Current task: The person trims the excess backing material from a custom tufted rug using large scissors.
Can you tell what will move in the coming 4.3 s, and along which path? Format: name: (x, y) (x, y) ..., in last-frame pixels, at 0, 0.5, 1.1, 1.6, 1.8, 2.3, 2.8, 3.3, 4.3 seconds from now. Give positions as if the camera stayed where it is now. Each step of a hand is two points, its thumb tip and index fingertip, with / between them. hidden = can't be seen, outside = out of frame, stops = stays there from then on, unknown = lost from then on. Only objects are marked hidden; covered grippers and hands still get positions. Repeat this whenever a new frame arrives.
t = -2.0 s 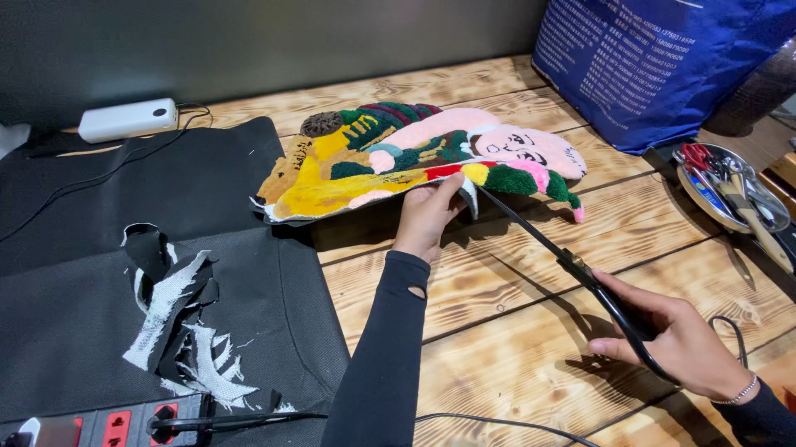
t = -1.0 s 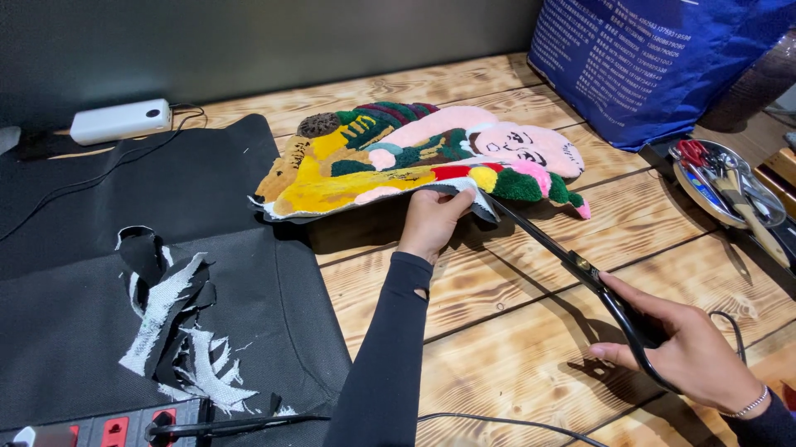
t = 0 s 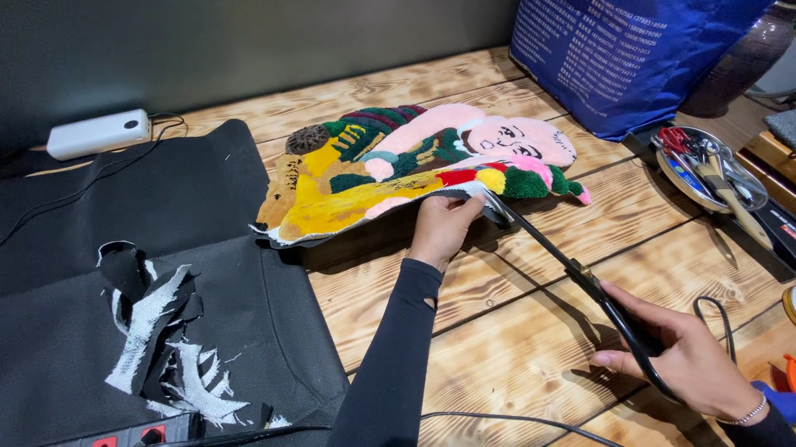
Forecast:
large black scissors: (582, 276) (575, 279) (577, 278) (573, 282) (571, 282) (577, 281) (570, 284) (568, 287) (574, 284)
right hand: (601, 359)/(600, 285) (589, 355)/(596, 292) (583, 353)/(592, 287) (581, 354)/(588, 293) (587, 351)/(586, 291) (586, 355)/(594, 293) (579, 354)/(586, 295) (581, 351)/(581, 299) (589, 350)/(591, 297)

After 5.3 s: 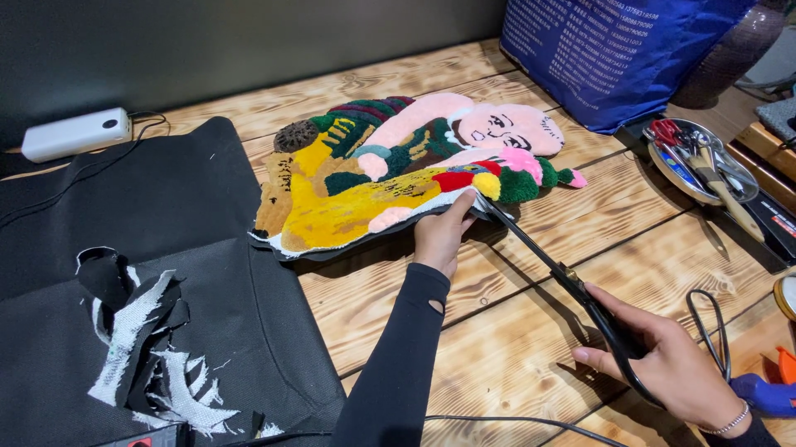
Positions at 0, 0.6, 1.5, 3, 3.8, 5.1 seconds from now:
large black scissors: (567, 278) (563, 279) (565, 278) (551, 281) (550, 284) (542, 284)
left hand: (469, 194)/(469, 193) (468, 195)/(473, 206) (469, 197)/(473, 211) (468, 195)/(469, 211) (467, 196)/(465, 221) (466, 195)/(466, 213)
right hand: (579, 358)/(583, 291) (570, 352)/(578, 291) (571, 349)/(580, 290) (566, 354)/(567, 297) (561, 354)/(566, 298) (556, 349)/(555, 301)

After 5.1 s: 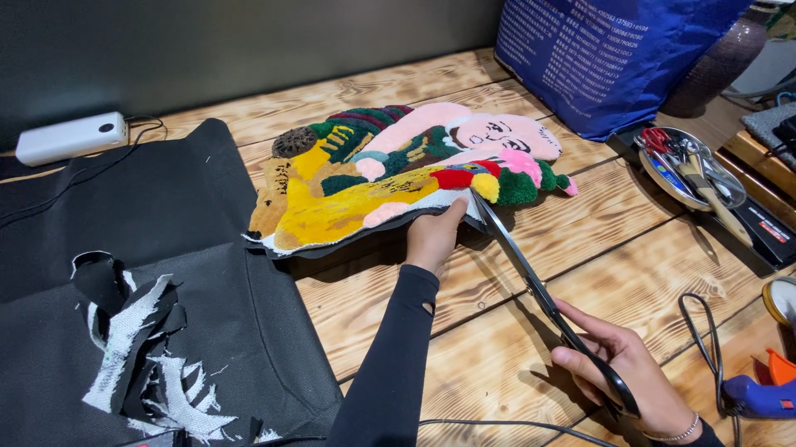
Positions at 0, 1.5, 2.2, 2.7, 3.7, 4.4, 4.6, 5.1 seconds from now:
colorful tufted rug: (403, 170) (404, 167) (393, 149) stops
large black scissors: (537, 288) (564, 276) (601, 220) (628, 192) (613, 183) (616, 182) (611, 184) (605, 188)
left hand: (463, 200)/(463, 218) (464, 188)/(459, 203) (447, 164)/(448, 156) (447, 161)/(447, 153) (450, 162)/(449, 155) (450, 166)/(448, 154) stops
right hand: (552, 352)/(550, 304) (589, 363)/(585, 291) (672, 312)/(633, 229) (735, 286)/(674, 195) (706, 263)/(657, 184) (705, 249)/(652, 183) (693, 250)/(654, 191) (712, 269)/(655, 196)

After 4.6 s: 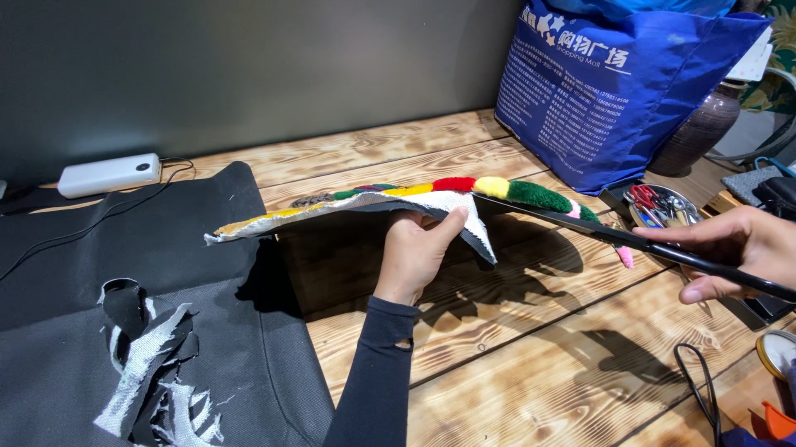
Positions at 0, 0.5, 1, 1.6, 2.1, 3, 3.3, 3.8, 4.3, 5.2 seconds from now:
colorful tufted rug: (413, 196) (411, 196) (416, 199) (416, 201) (419, 202) (418, 204) (418, 205) (390, 224) (379, 200) (381, 193)
large black scissors: (607, 233) (602, 236) (602, 240) (599, 239) (599, 239) (595, 241) (592, 242) (556, 250) (547, 237) (556, 227)
left hand: (462, 212)/(461, 202) (462, 215)/(461, 206) (466, 218)/(464, 209) (467, 218)/(470, 212) (470, 222)/(470, 214) (468, 227)/(467, 216) (467, 229)/(466, 216) (421, 239)/(421, 231) (403, 215)/(401, 206) (411, 208)/(410, 199)
right hand: (685, 297)/(646, 241) (704, 315)/(647, 246) (700, 313)/(642, 246) (692, 305)/(636, 245) (688, 302)/(630, 245) (694, 306)/(631, 249) (692, 301)/(626, 247) (630, 304)/(566, 243) (623, 295)/(557, 230) (617, 292)/(575, 225)

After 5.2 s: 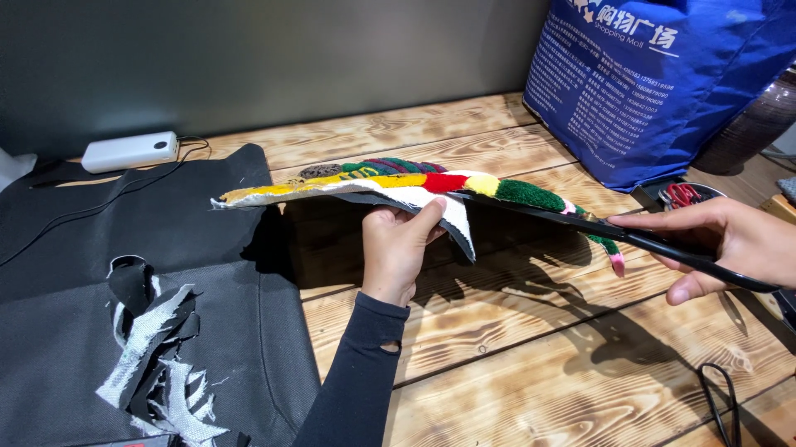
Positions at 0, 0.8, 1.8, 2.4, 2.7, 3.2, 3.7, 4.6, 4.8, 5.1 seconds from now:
colorful tufted rug: (408, 185) (408, 183) (407, 179) (404, 164) (401, 158) stops
large black scissors: (597, 227) (596, 221) (604, 204) (609, 187) (606, 182) (612, 186) (604, 187) (602, 194) stops
left hand: (439, 202)/(438, 192) (440, 201)/(441, 193) (443, 180)/(443, 171) (443, 158)/(444, 149) (441, 153)/(438, 145) (444, 153)/(440, 141) stops
right hand: (665, 303)/(619, 226) (679, 287)/(619, 221) (735, 264)/(638, 209) (708, 263)/(638, 192) (692, 256)/(638, 187) (719, 263)/(644, 193) (696, 269)/(630, 190) (705, 275)/(632, 197) stops

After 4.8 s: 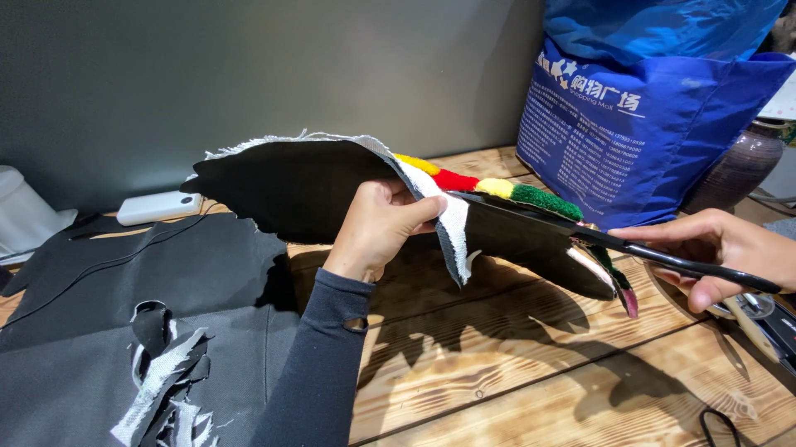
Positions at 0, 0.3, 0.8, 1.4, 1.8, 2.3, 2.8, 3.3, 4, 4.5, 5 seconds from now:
large black scissors: (588, 235) (588, 235) (592, 233) (594, 244) (593, 273) (590, 268) (584, 261) (582, 262) (578, 260) (572, 265) (580, 262)
left hand: (442, 200)/(441, 189) (442, 201)/(441, 190) (440, 203)/(441, 190) (444, 190)/(448, 183) (455, 187)/(459, 178) (458, 188)/(463, 181) (461, 191)/(467, 182) (462, 192)/(469, 182) (463, 191)/(469, 181) stops
right hand: (686, 307)/(618, 237) (690, 304)/(619, 238) (687, 312)/(625, 238) (661, 334)/(620, 245) (647, 369)/(616, 278) (643, 366)/(610, 278) (617, 342)/(592, 255) (608, 338)/(592, 256) (621, 332)/(589, 260) (602, 335)/(585, 271) (647, 342)/(597, 271)

